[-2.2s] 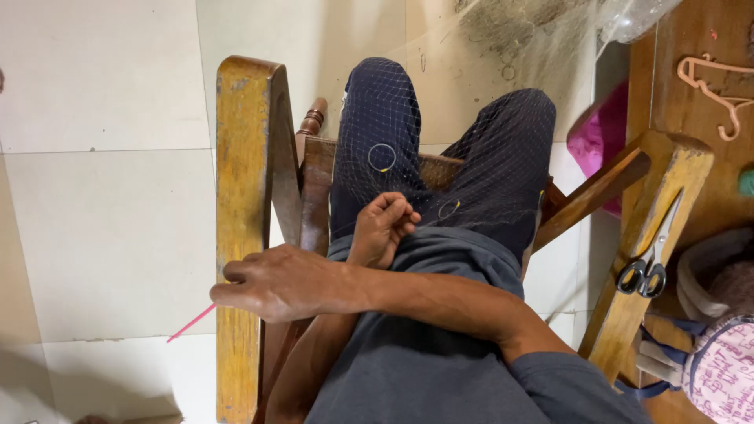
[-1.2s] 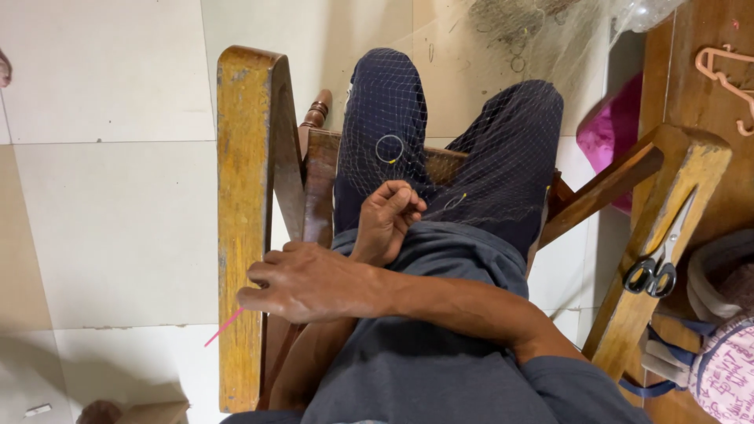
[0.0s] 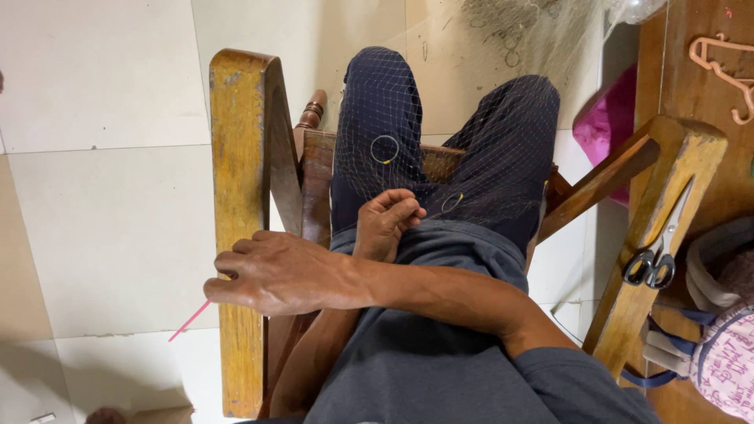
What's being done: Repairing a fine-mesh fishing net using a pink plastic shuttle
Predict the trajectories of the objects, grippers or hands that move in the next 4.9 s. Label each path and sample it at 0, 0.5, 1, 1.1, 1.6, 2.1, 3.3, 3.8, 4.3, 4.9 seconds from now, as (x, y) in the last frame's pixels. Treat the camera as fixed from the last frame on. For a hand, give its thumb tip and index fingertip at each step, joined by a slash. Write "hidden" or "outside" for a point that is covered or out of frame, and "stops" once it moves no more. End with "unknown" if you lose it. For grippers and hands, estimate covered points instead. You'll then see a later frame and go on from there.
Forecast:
pink plastic netting shuttle: (206, 305) (314, 160) (440, 192) (443, 191) (450, 200) (437, 197) (417, 158) (419, 152) (434, 180) (457, 186)
fine-mesh fishing net: (456, 146) (470, 127) (459, 142) (462, 143) (464, 145) (468, 142) (476, 140) (487, 133) (469, 128) (473, 136)
left hand: (415, 203)/(412, 198) (404, 192)/(404, 195) (412, 186)/(413, 184) (411, 187)/(412, 184) (412, 187)/(413, 185) (410, 184)/(409, 187) (423, 181)/(424, 186) (427, 184)/(424, 193) (420, 182)/(419, 188) (426, 182)/(425, 190)
right hand: (231, 283)/(217, 296) (338, 171)/(338, 173) (453, 197)/(451, 189) (457, 196)/(455, 189) (461, 206)/(458, 198) (448, 203)/(444, 198) (434, 186)/(433, 174) (421, 165)/(427, 168) (450, 175)/(440, 173) (474, 181)/(479, 187)

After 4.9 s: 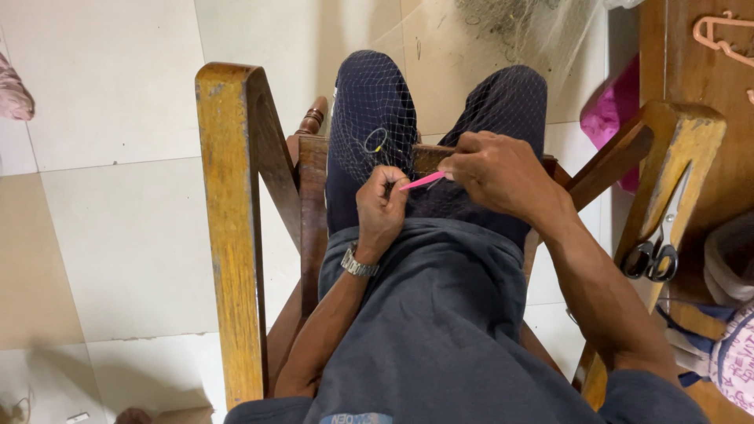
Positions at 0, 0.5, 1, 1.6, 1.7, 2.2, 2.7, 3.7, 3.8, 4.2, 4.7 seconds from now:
pink plastic netting shuttle: (435, 178) (419, 198) (313, 358) (274, 380) (267, 350) (190, 371) (197, 388) (583, 302) (563, 313) (388, 409) (311, 397)
fine-mesh fishing net: (448, 127) (449, 130) (451, 130) (451, 137) (452, 137) (454, 141) (449, 140) (470, 144) (468, 141) (465, 140) (477, 141)
left hand: (404, 176)/(404, 183) (408, 178)/(408, 186) (396, 178)/(393, 185) (396, 190)/(394, 193) (398, 192)/(396, 197) (396, 211)/(392, 200) (396, 200)/(391, 197) (401, 207)/(393, 197) (396, 203)/(388, 194) (400, 200)/(394, 192) (409, 208)/(405, 200)
right hand: (451, 172)/(457, 177) (428, 192)/(431, 193) (329, 325)/(321, 333) (289, 376)/(271, 362) (283, 344)/(265, 331) (216, 373)/(193, 355) (218, 387)/(191, 376) (566, 314)/(545, 313) (554, 322)/(528, 317) (406, 408)/(380, 400) (331, 397)/(314, 391)

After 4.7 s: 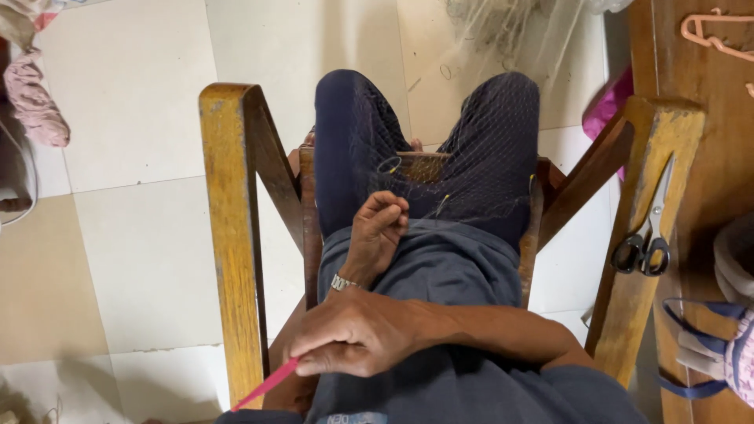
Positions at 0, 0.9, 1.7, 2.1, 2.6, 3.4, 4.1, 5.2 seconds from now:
pink plastic netting shuttle: (283, 372) hidden hidden hidden hidden (322, 337) (397, 128) (294, 308)
fine-mesh fishing net: (459, 144) (464, 126) (462, 119) (481, 112) (463, 125) (452, 129) (417, 127) (422, 138)
left hand: (397, 210)/(394, 202) (338, 127)/(327, 98) (313, 53)/(279, 28) outside (336, 181)/(316, 167) (357, 199)/(359, 210) (319, 205)/(317, 182) (350, 168)/(357, 166)
right hand: (300, 371)/(288, 368) (259, 350)/(238, 356) (299, 324)/(305, 339) (346, 321)/(330, 337) (356, 340)/(337, 355) (341, 334)/(324, 332) (391, 134)/(384, 131) (306, 295)/(312, 294)

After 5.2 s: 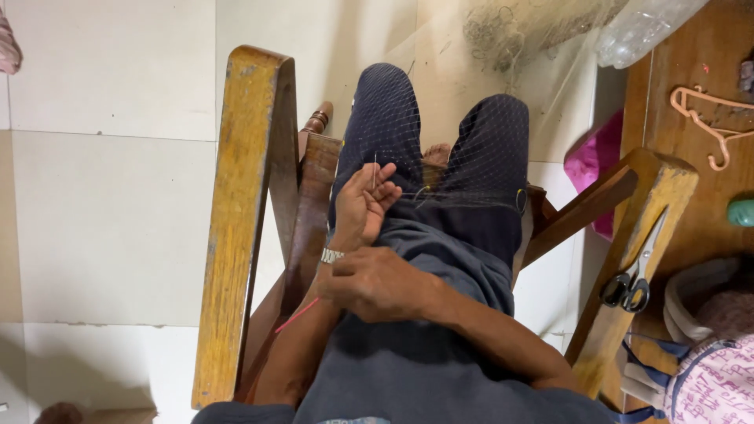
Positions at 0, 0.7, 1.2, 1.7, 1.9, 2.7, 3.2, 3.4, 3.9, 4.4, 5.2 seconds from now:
pink plastic netting shuttle: (311, 305) (401, 199) (401, 182) (392, 181) (376, 179) (321, 191) (243, 296) (227, 303) (206, 303) (207, 301) (318, 201)
fine-mesh fishing net: (448, 151) (425, 139) (424, 138) (425, 139) (427, 140) (432, 140) (424, 141) stops
left hand: (370, 167)/(376, 166) (361, 170)/(367, 168) (367, 177)/(368, 172) (373, 186)/(378, 183) (373, 188)/(377, 185) (372, 197)/(370, 187) (370, 190)/(360, 183) (370, 190)/(360, 182) (374, 192)/(364, 184) (383, 181)/(366, 183) (396, 196)/(378, 186)
right hand: (327, 293)/(331, 292) (409, 206)/(400, 198) (412, 187)/(409, 182) (404, 184)/(398, 178) (388, 182)/(380, 171) (330, 187)/(335, 184) (258, 291)/(262, 289) (238, 300)/(244, 296) (221, 300)/(219, 296) (221, 297)/(217, 295) (318, 211)/(312, 206)

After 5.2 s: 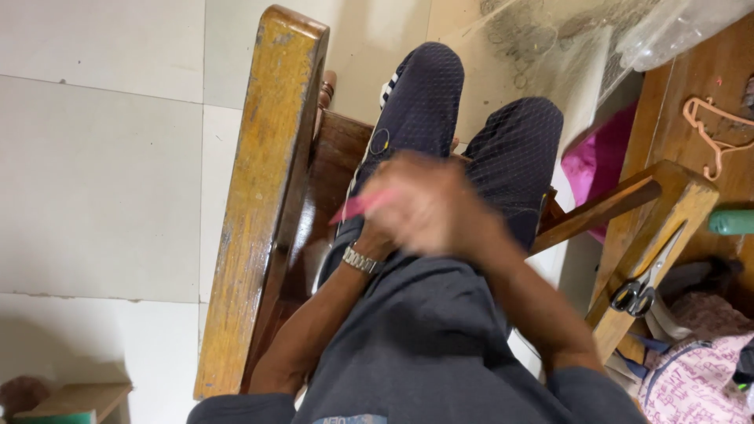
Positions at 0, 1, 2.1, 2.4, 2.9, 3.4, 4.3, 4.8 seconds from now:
pink plastic netting shuttle: (371, 201) (422, 163) (370, 260) (304, 371) (278, 358) (247, 345) (242, 345) (235, 326)
fine-mesh fishing net: (462, 135) (458, 124) (463, 137) (463, 139) (453, 142) stops
left hand: (425, 190)/(407, 177) (424, 184)/(405, 174) (419, 185)/(405, 173) (417, 190)/(403, 180) (401, 188)/(392, 183) (402, 187)/(395, 180) (402, 187)/(390, 177) (403, 185)/(389, 178)
right hand: (370, 213)/(364, 207) (427, 167)/(433, 163) (393, 257)/(364, 244) (329, 347)/(301, 352) (305, 339)/(279, 338) (271, 332)/(245, 329) (256, 338)/(242, 335) (249, 324)/(225, 313)

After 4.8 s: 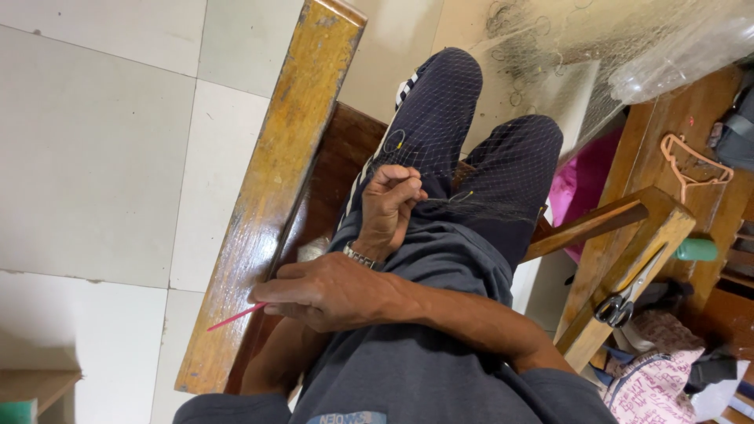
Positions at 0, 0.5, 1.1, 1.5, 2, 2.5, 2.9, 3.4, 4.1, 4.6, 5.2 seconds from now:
pink plastic netting shuttle: (253, 309) (256, 306) (450, 178) (446, 201) (442, 187) (420, 166) (389, 156) (455, 165) (469, 155) (461, 201) (575, 104)
fine-mesh fishing net: (469, 144) (473, 145) (475, 140) (478, 141) (479, 141) (479, 139) (485, 138) (472, 128) (448, 134) (479, 133) (462, 144)
left hand: (419, 182)/(405, 174) (417, 183)/(404, 176) (417, 180)/(407, 173) (419, 183)/(407, 175) (420, 182)/(410, 176) (421, 184)/(409, 176) (422, 183)/(415, 175) (426, 186)/(416, 176) (427, 187)/(416, 177) (424, 188)/(414, 177) (430, 188)/(421, 184)
right hand: (269, 307)/(243, 294) (273, 307)/(242, 285) (463, 193)/(458, 180) (460, 212)/(455, 202) (456, 197)/(455, 190) (426, 184)/(434, 156) (397, 167)/(394, 158) (473, 154)/(461, 159) (474, 147)/(470, 157) (461, 198)/(448, 192) (578, 108)/(566, 102)

